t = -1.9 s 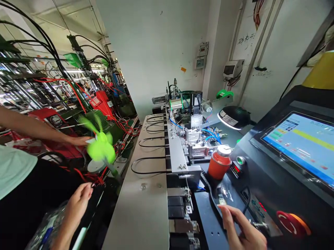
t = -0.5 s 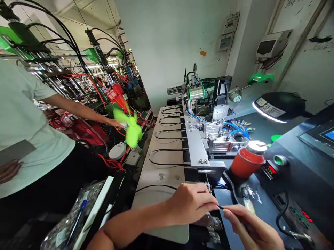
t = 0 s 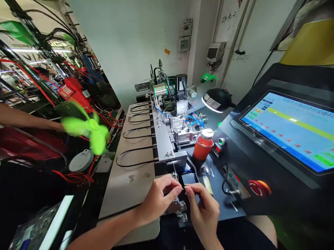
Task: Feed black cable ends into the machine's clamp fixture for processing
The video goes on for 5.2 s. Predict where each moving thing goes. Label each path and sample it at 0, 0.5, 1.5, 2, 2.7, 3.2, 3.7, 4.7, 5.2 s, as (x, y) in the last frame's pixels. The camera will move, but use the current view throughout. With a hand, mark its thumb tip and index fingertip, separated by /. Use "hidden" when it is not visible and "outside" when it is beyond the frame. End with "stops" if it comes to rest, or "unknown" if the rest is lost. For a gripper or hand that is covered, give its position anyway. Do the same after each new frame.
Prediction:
black cable: (123, 211) (122, 201) (123, 192) (124, 192) (128, 189) (123, 188) (122, 189) hidden hidden
left hand: (183, 188)/(181, 194) (173, 177)/(173, 183) (170, 175)/(171, 182) (172, 174)/(172, 181) (168, 176)/(176, 175) (168, 177)/(173, 177) (166, 177)/(170, 179) unknown
right hand: (188, 188)/(185, 192) (193, 186)/(188, 188) (199, 185)/(196, 189) (182, 172)/(184, 182) (179, 170)/(182, 180) (182, 171)/(185, 182) (187, 180)/(180, 178) (204, 216)/(193, 208) (195, 235)/(182, 229)

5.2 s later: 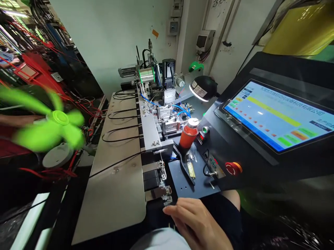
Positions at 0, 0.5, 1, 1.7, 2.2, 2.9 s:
right hand: (177, 216)/(166, 212) (178, 189)/(170, 188) (170, 172)/(169, 178) (180, 166)/(178, 173) (174, 165)/(173, 172) (165, 159)/(166, 168)

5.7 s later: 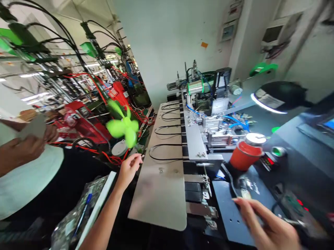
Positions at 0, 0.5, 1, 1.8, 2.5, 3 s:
black cable: (141, 156) (164, 186) (158, 185) (158, 188) (155, 180) (155, 178)
left hand: (143, 158)/(144, 159) (212, 186)/(211, 192) (214, 188)/(215, 194) (214, 183)/(211, 193) (203, 174)/(203, 182) (203, 175)/(204, 179)
right hand: (235, 205)/(230, 204) (222, 192)/(216, 197) (221, 192)/(218, 196) (220, 187)/(219, 198) (223, 182)/(221, 191) (212, 173)/(213, 183)

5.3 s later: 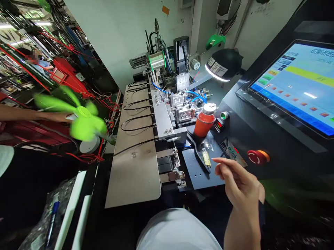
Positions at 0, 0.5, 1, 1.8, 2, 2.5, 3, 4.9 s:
black cable: hidden (111, 159) (115, 158) (118, 161) (117, 161) (117, 160) (117, 160) (118, 141)
right hand: (222, 165)/(213, 162) (205, 163)/(197, 160) (184, 158)/(183, 165) (193, 153)/(191, 159) (192, 153)/(190, 159) (189, 151)/(187, 158) (178, 146)/(180, 155) unknown

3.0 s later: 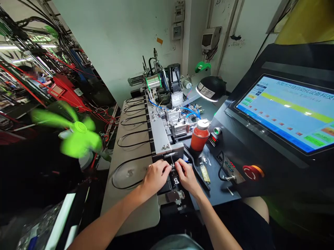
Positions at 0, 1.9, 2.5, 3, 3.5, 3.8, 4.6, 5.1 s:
black cable: (113, 180) (114, 158) stops
black cable: hidden (69, 210) (77, 196) (116, 201) (118, 197) (120, 188) (117, 200) (120, 192)
left hand: (168, 167)/(169, 171) (74, 200)/(78, 204) (76, 190)/(75, 192) (170, 173)/(169, 179) (180, 175)/(179, 186) (178, 176)/(179, 180) (171, 168)/(171, 176) (169, 166)/(169, 173)

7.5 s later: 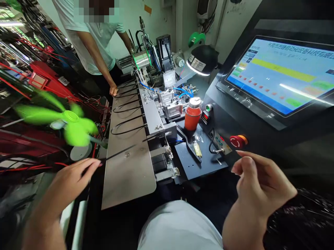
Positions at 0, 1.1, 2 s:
black cable: (109, 158) (97, 147) (113, 159)
left hand: (96, 163)/(99, 163) (136, 151)/(151, 153) (169, 149)/(169, 155)
right hand: (242, 155)/(241, 150) (200, 153)/(196, 150) (174, 149)/(173, 156)

